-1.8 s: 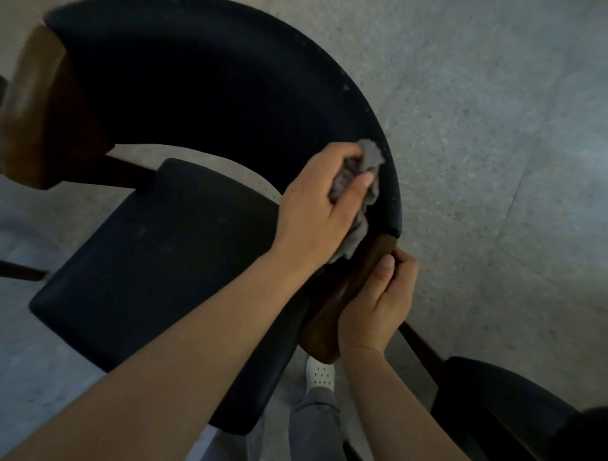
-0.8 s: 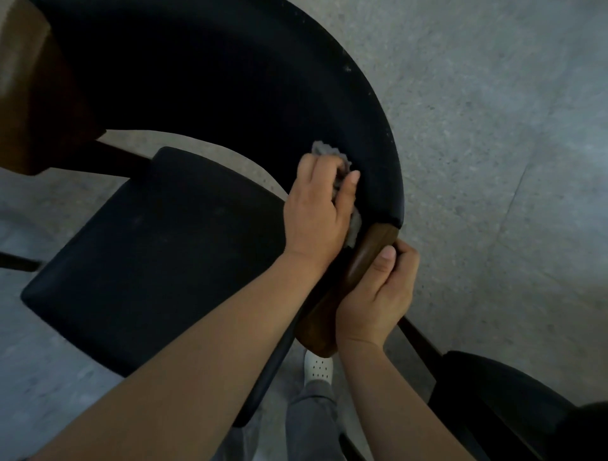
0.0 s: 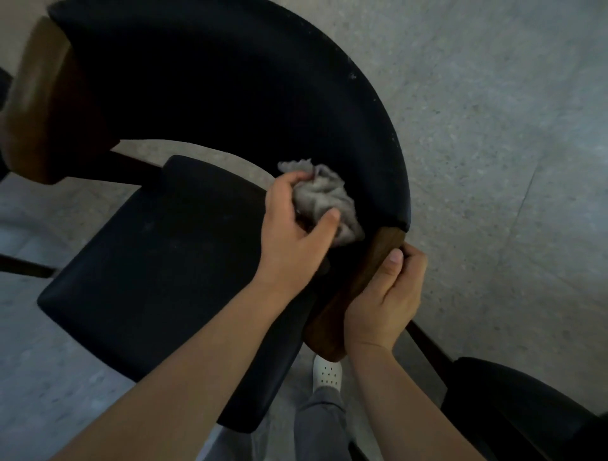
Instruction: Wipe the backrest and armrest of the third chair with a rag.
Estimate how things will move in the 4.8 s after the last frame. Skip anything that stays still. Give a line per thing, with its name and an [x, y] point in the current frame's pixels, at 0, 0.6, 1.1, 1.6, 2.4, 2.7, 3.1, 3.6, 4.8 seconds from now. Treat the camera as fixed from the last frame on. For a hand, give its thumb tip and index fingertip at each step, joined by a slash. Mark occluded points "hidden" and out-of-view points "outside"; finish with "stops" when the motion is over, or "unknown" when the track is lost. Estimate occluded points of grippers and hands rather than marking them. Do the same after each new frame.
gray rag: [323, 200] [391, 172] [347, 185] [332, 190] [352, 154] [388, 154] [343, 148] [308, 186] [344, 119]
left hand: [335, 212]/[312, 176] [407, 178]/[384, 153] [352, 165]/[337, 165] [339, 177]/[336, 183] [365, 128]/[347, 133] [421, 149]/[387, 138] [361, 123]/[337, 135] [308, 173]/[310, 186] [356, 95]/[328, 108]
right hand: [403, 256]/[391, 247] [403, 256]/[388, 246] [402, 254]/[388, 245] [402, 256]/[388, 247] [420, 206]/[401, 208] stops

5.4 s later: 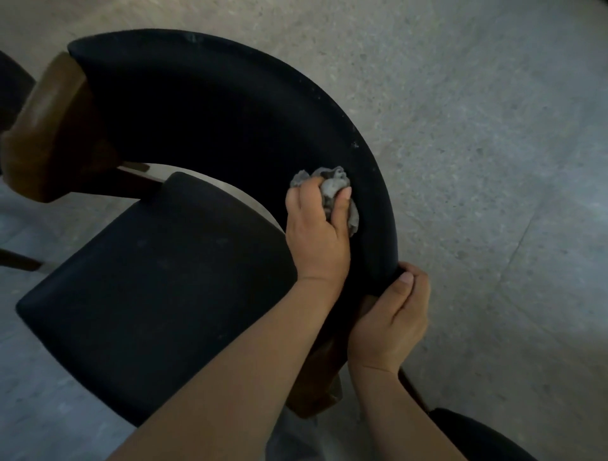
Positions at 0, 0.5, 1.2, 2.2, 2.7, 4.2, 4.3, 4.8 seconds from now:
gray rag: [331, 193] [293, 223] [343, 165] [286, 198] [330, 181] [303, 193] [287, 227] [293, 217]
left hand: [343, 188]/[326, 184] [294, 216]/[288, 217] [359, 154]/[337, 141] [286, 187]/[278, 194] [333, 161]/[320, 165] [309, 182]/[307, 198] [280, 203]/[288, 225] [283, 201]/[294, 218]
right hand: [412, 279]/[391, 268] [409, 279]/[387, 267] [415, 228]/[393, 224] stops

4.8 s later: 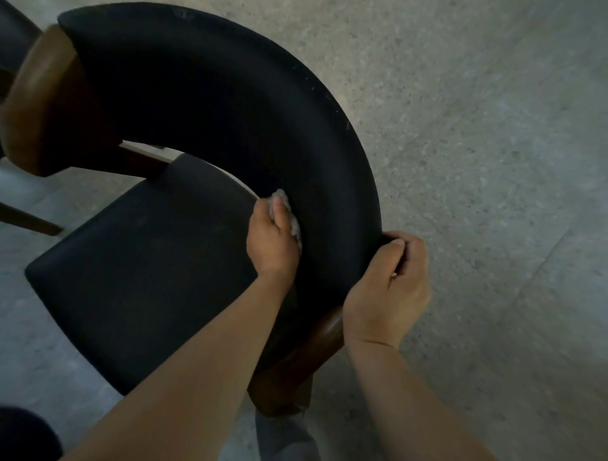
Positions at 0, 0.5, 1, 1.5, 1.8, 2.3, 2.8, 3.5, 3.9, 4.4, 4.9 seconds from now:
gray rag: [284, 213] [341, 192] [272, 220] [266, 171] [349, 141] [314, 148] [265, 211] [276, 192] [356, 133] [301, 135] [306, 138]
left hand: [275, 195]/[286, 215] [361, 183]/[344, 182] [266, 211]/[268, 226] [270, 147]/[261, 156] [366, 140]/[343, 128] [320, 130]/[307, 140] [256, 198]/[254, 210] [255, 158]/[265, 170] [372, 120]/[358, 108] [296, 110]/[286, 117] [309, 119]/[297, 137]
right hand: [401, 245]/[378, 237] [400, 246]/[380, 237] [401, 245]/[379, 238] [394, 192]/[376, 201] [391, 196]/[378, 202] [389, 196]/[376, 199] [387, 197]/[372, 197] [391, 199]/[376, 202] [388, 204]/[376, 206] stops

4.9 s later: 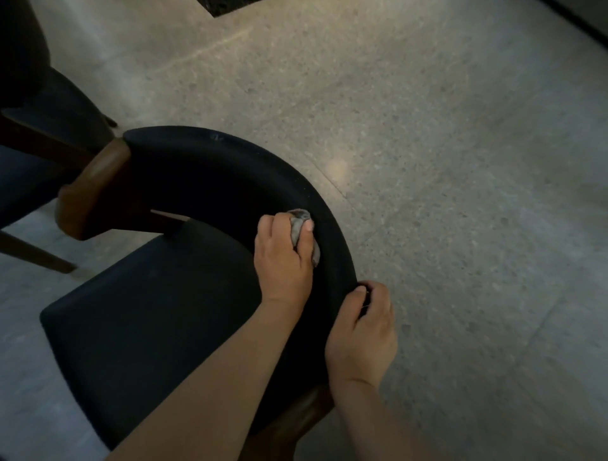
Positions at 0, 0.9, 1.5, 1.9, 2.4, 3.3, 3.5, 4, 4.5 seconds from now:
gray rag: [302, 231] [271, 257] [265, 248] [316, 197] [284, 202] [264, 231] [264, 245] [282, 208] [315, 202]
left hand: [304, 220]/[296, 227] [261, 240]/[262, 248] [253, 228]/[256, 238] [324, 194]/[307, 186] [279, 186]/[273, 196] [262, 226]/[266, 230] [252, 234]/[262, 243] [286, 190]/[277, 186] [330, 207]/[334, 198]
right hand: [363, 290]/[355, 288] [368, 272]/[360, 270] [350, 234]/[345, 233] [348, 234]/[345, 234] [350, 236]/[348, 235] [348, 235]/[345, 234] [349, 233]/[344, 234] [355, 237]/[349, 231] [353, 237]/[351, 232]

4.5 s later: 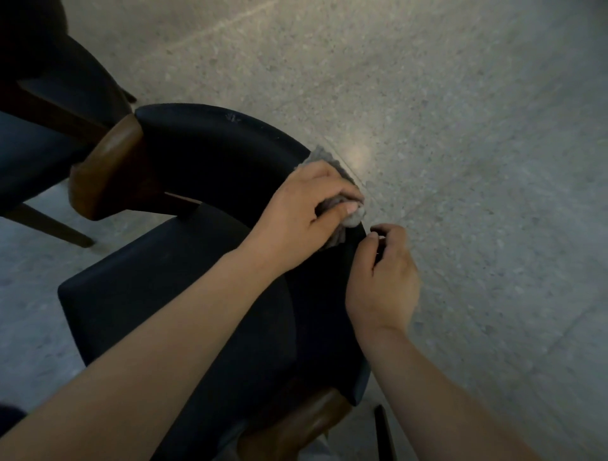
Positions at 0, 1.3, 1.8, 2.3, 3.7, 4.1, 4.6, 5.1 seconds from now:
gray rag: [336, 197] [276, 196] [279, 226] [308, 167] [275, 201] [268, 205] [309, 212] [305, 211]
left hand: [353, 203]/[358, 193] [279, 194]/[277, 198] [269, 212]/[275, 217] [323, 163]/[306, 167] [288, 208]/[284, 194] [280, 205]/[281, 208] [319, 211]/[313, 211] [303, 197]/[300, 204]

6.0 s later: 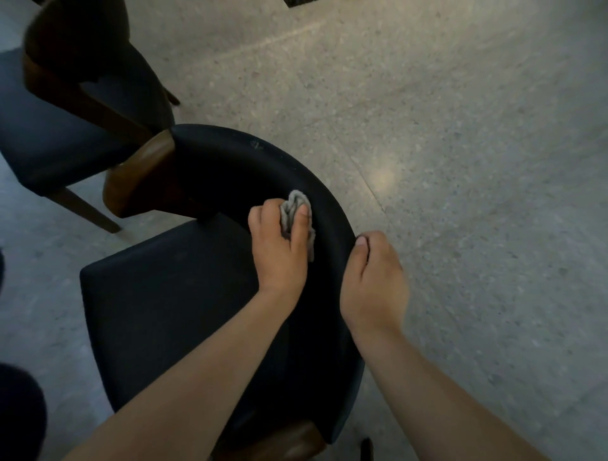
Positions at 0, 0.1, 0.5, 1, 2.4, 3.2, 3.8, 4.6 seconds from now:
gray rag: [297, 217] [301, 208] [295, 186] [269, 238] [301, 186] [267, 251] [307, 172] [256, 175]
left hand: [302, 206]/[295, 214] [307, 196]/[301, 203] [298, 177]/[291, 189] [259, 227]/[265, 235] [318, 176]/[305, 191] [258, 237]/[267, 253] [321, 164]/[304, 170] [249, 157]/[252, 176]
right hand: [365, 241]/[357, 249] [367, 239]/[359, 245] [365, 241]/[358, 248] [365, 242]/[355, 242] [367, 235]/[356, 238] [345, 202]/[339, 206] stops

